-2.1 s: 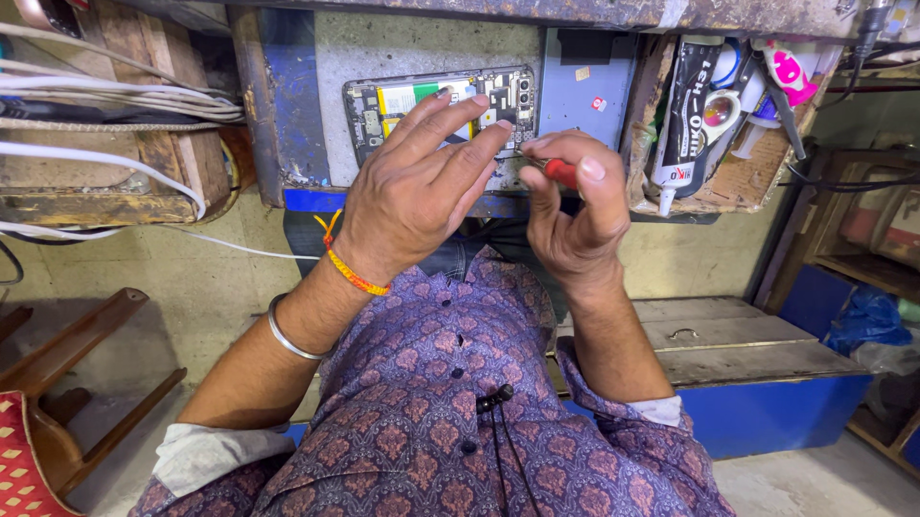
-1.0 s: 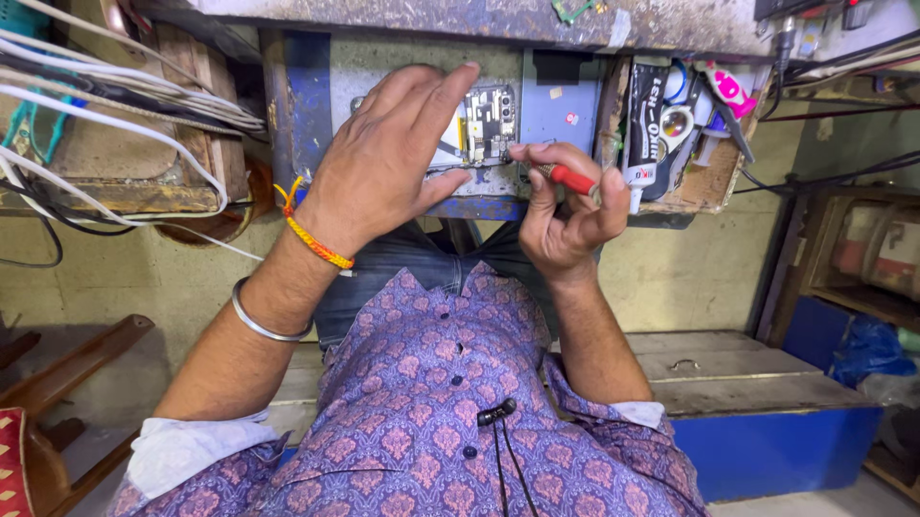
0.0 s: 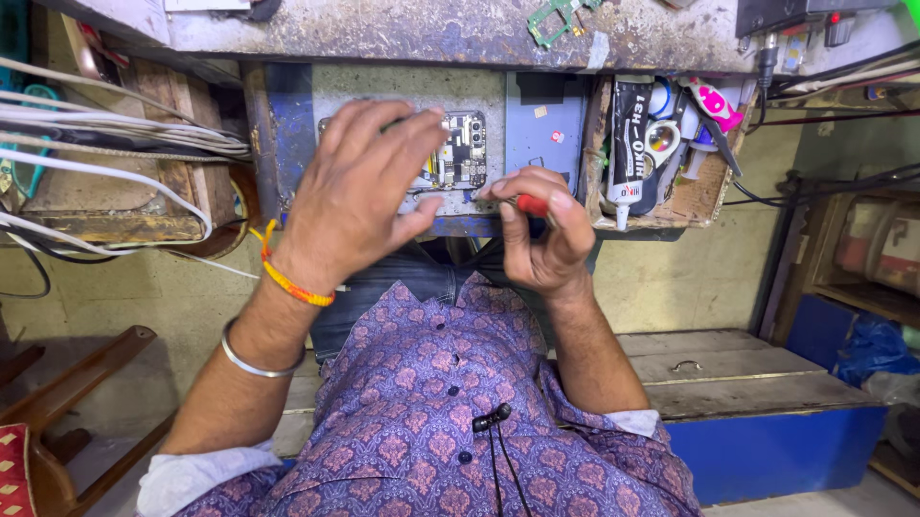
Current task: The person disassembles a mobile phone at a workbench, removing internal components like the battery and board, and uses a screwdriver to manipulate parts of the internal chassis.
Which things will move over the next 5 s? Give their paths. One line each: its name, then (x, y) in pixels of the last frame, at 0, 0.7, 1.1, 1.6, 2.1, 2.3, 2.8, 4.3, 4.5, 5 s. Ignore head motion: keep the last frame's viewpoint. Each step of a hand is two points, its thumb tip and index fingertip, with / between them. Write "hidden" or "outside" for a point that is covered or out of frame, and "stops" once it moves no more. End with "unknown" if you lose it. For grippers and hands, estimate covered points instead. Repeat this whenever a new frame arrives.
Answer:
opened smartphone with exposed battery: (402, 151) (405, 155) (405, 155) (405, 155) (405, 155) (405, 155) (405, 155) (394, 149) (374, 140) (351, 144)
red-handled precision screwdriver: (526, 204) (523, 282) (541, 272) (578, 249) (596, 259) (600, 257) (607, 255) (558, 235) stops
thin white charging cable: (194, 257) (194, 257) (194, 257) (185, 292) (110, 256) (110, 256) (110, 256) hidden hidden hidden
left hand: (434, 204)/(439, 135) (451, 287)/(450, 267) (452, 317)/(448, 307) (299, 332)/(298, 314) (319, 271)/(299, 268) (324, 260)/(284, 248) (395, 259)/(378, 232) (402, 192)/(370, 125) (383, 183)/(343, 120) (359, 186)/(305, 135)
right hand: (499, 197)/(547, 193) (496, 288)/(575, 260) (514, 284)/(596, 228) (547, 256)/(641, 219) (563, 262)/(665, 237) (566, 259)/(666, 236) (569, 254)/(675, 239) (529, 246)/(599, 209) stops

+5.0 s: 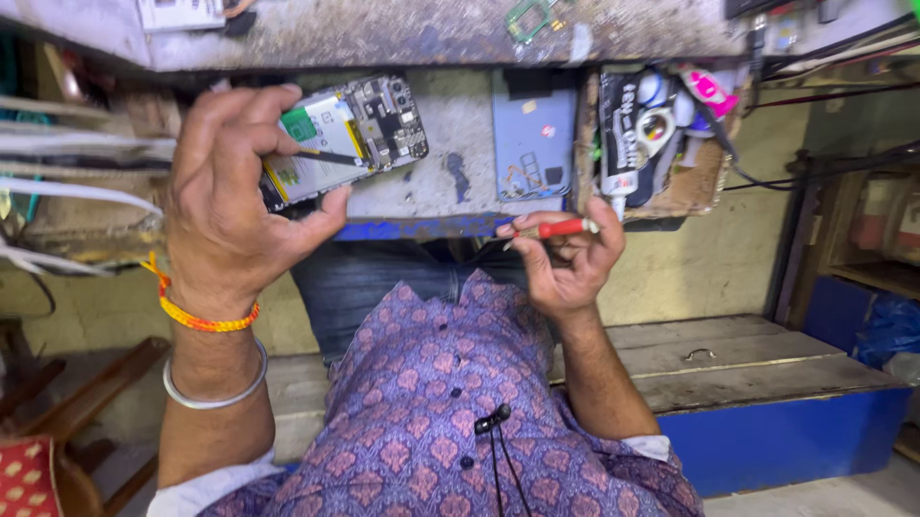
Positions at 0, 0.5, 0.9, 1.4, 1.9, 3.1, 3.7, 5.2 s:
opened smartphone with exposed battery: (333, 144) (278, 168) (351, 157) (378, 146) stops
red-handled precision screwdriver: (551, 228) (549, 228) (549, 227) (553, 231) (554, 203) (499, 175) (485, 183) (722, 199)
left hand: (343, 185)/(282, 136) (290, 205)/(204, 183) (360, 195)/(308, 160) (405, 202)/(379, 151) (442, 183)/(434, 146) (432, 182)/(427, 142) (433, 184)/(425, 146) (404, 203)/(396, 171)
right hand: (520, 240)/(588, 200) (517, 237)/(586, 200) (517, 236)/(585, 202) (522, 235)/(594, 205) (520, 199)/(606, 197) (470, 177)/(523, 155) (457, 182)/(503, 165) (720, 208)/(787, 224)

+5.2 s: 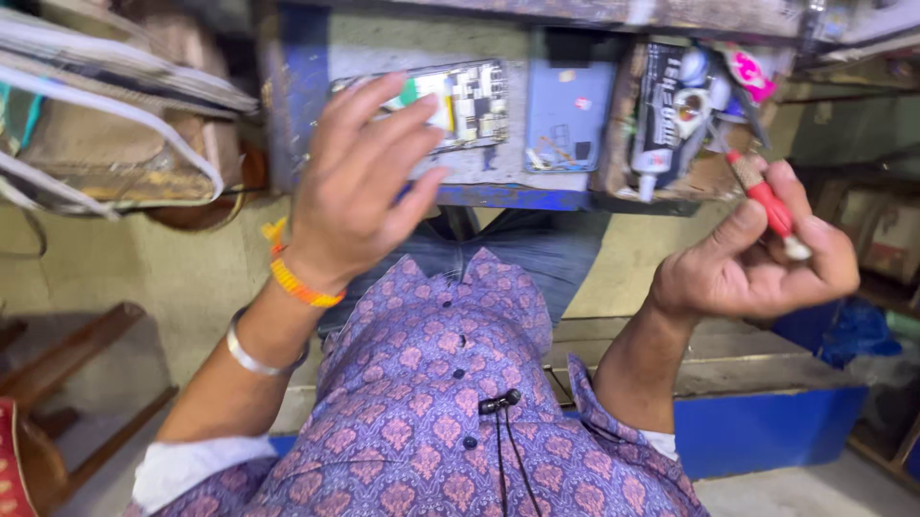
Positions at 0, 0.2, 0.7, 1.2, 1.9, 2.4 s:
opened smartphone with exposed battery: (420, 111) (420, 111) (420, 111) (397, 136) (502, 262) (543, 244)
red-handled precision screwdriver: (762, 194) (718, 128) (673, 107) stops
thin white charging cable: hidden hidden hidden (1, 182) (1, 182) (15, 194)
left hand: (437, 175)/(436, 138) (428, 205)/(428, 186) (396, 162)/(390, 92) (403, 193)/(370, 115) (441, 320)/(452, 279) (4, 272)/outside
right hand: (763, 202)/(832, 222) (726, 147)/(747, 132) (574, 253)/(579, 243) (463, 276)/(457, 262) (464, 320)/(438, 287) (492, 296)/(481, 278)

